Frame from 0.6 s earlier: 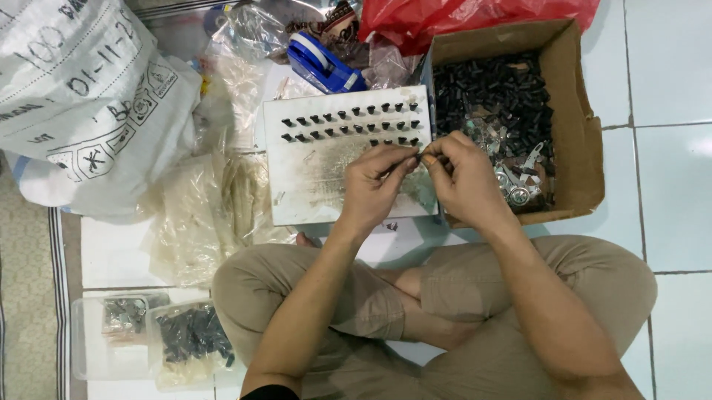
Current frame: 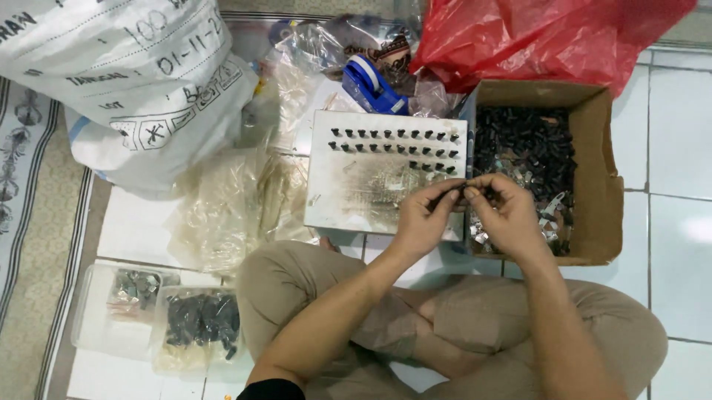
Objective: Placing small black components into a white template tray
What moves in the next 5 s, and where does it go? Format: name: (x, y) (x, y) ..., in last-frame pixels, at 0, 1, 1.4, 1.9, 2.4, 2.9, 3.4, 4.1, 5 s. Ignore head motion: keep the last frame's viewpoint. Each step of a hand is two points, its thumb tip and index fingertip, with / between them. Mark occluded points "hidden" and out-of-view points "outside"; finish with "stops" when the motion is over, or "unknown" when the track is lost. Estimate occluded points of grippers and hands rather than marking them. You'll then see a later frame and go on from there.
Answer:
small black plastic component: (463, 187) (399, 165) (398, 165) (405, 169) stops
left hand: (457, 191)/(465, 180) (398, 206)/(388, 169) (399, 201)/(388, 169) (402, 197)/(381, 168) (477, 209)/(493, 199) (524, 185)/(527, 174) (519, 172)/(522, 163) (514, 180)/(514, 173) (513, 198)/(508, 192)
right hand: (468, 191)/(466, 188) (406, 167)/(406, 160) (406, 171)/(406, 158) (453, 173)/(455, 161) (527, 225)/(536, 224) (565, 209)/(558, 205) (572, 183)/(566, 188) (551, 184)/(547, 184) (528, 192)/(535, 191)

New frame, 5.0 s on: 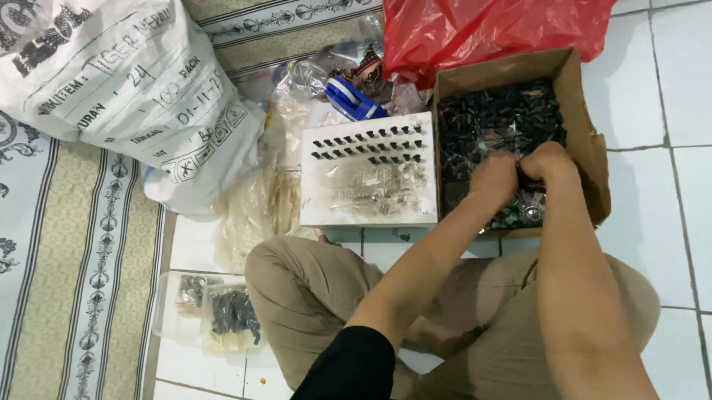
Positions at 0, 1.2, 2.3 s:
left hand: (507, 172)/(503, 167) (415, 162)/(420, 154) (424, 167)/(427, 160)
right hand: (525, 163)/(539, 162) (443, 158)/(440, 154) (437, 166)/(434, 165)

